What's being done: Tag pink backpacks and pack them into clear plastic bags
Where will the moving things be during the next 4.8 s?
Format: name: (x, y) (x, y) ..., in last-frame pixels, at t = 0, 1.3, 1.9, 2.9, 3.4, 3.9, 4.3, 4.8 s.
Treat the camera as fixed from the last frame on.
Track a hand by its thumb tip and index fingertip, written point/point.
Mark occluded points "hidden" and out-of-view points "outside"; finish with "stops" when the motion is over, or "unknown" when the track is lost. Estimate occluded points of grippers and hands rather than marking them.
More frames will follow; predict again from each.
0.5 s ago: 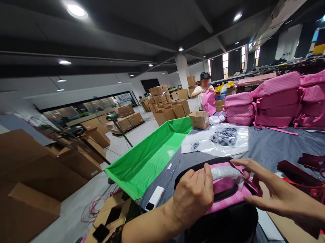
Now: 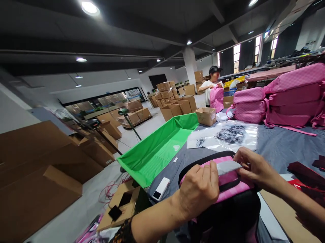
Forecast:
pink and black backpack: (223, 199) (218, 198) (233, 205) hidden hidden (213, 183) (220, 185) (222, 187)
white tissue wrapping sheet: (227, 167) (214, 182) (222, 194) hidden hidden (207, 155) (221, 161) (223, 162)
piece of clear tape: hidden hidden hidden hidden hidden outside (235, 146) (234, 148)
left hand: (211, 174)/(215, 163) (223, 162)/(220, 171) (240, 172)/(240, 199) unknown
right hand: (236, 168)/(236, 169) (239, 168)/(225, 161) (254, 182)/(237, 168) unknown

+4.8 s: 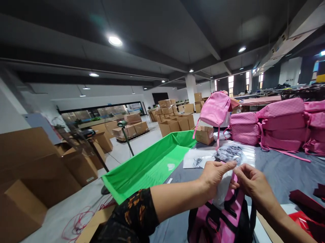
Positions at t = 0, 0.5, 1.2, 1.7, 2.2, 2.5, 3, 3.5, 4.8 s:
pink and black backpack: (222, 215) (222, 219) (217, 213) (215, 204) (223, 194) (224, 187) stops
white tissue wrapping sheet: (223, 184) (225, 187) (214, 182) (213, 166) (218, 160) stops
white tissue wrapping sheet: outside outside outside outside outside outside outside outside (241, 238)
black hang tag with barcode: hidden hidden hidden hidden hidden (217, 230) (217, 230) (217, 230) (211, 226)
piece of clear tape: (234, 169) (231, 175) hidden hidden hidden hidden hidden hidden hidden
left hand: (238, 162)/(233, 171) (235, 166)/(233, 173) (224, 163)/(224, 172) (216, 171)/(217, 158) (232, 208)/(216, 176) (224, 229)/(208, 201) (210, 241)/(209, 226) outside (212, 191)/(209, 194)
right hand: (233, 165)/(238, 176) (227, 175)/(231, 180) (228, 174)/(224, 173) unknown

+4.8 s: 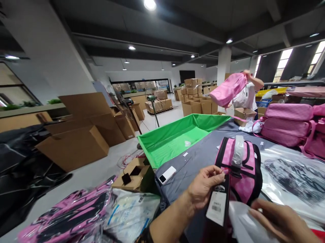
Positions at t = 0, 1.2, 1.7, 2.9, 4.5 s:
white tissue wrapping sheet: (246, 224) (254, 214) (252, 204) (239, 200) (241, 201)
black hang tag with barcode: (218, 202) (231, 209) stops
left hand: (229, 177)/(223, 177) (232, 173)/(230, 174) (231, 168)/(228, 169) (226, 172)/(225, 178) (246, 176)/(241, 180)

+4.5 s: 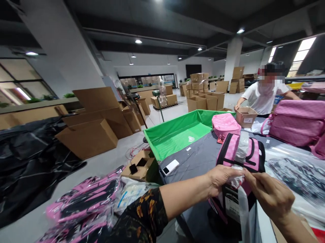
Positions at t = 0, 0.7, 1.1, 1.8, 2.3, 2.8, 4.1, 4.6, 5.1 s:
pink and black backpack: (239, 172) (239, 172) (239, 172) (239, 172) (239, 172) (239, 172) (235, 183) (243, 197) (239, 190)
white tissue wrapping sheet: (242, 196) hidden hidden (241, 196) (240, 186) (241, 197) (243, 200) hidden hidden
piece of clear tape: hidden hidden hidden outside (246, 173) (241, 181) hidden hidden hidden

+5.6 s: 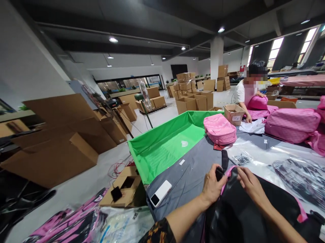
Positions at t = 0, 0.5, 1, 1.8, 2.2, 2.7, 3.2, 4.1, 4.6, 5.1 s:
pink and black backpack: (254, 213) (258, 219) (255, 218) (250, 218) (253, 224) (253, 219) (262, 203) outside (253, 227) (260, 238)
left hand: (226, 176)/(223, 171) (234, 197)/(235, 193) (241, 201)/(239, 196) (225, 161)/(222, 159) (239, 171)/(235, 170) (260, 182)/(260, 176) outside outside (278, 191)/(273, 188) (270, 184)/(266, 177)
right hand: (234, 173)/(232, 173) (222, 169)/(232, 175) (246, 157)/(244, 159) (252, 190)/(253, 195) unknown

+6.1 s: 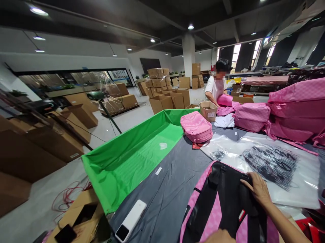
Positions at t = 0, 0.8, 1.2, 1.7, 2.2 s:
pink and black backpack: (229, 209) (215, 218) (218, 217) (221, 206) (223, 211)
left hand: (240, 229)/(236, 235) (201, 186)/(204, 179) (208, 179)/(208, 181) (228, 195)/(219, 178) (224, 197)/(222, 181)
right hand: (242, 180)/(245, 175) (225, 199)/(223, 189) (222, 189)/(223, 184) (225, 179)/(222, 174) (234, 179)/(230, 173)

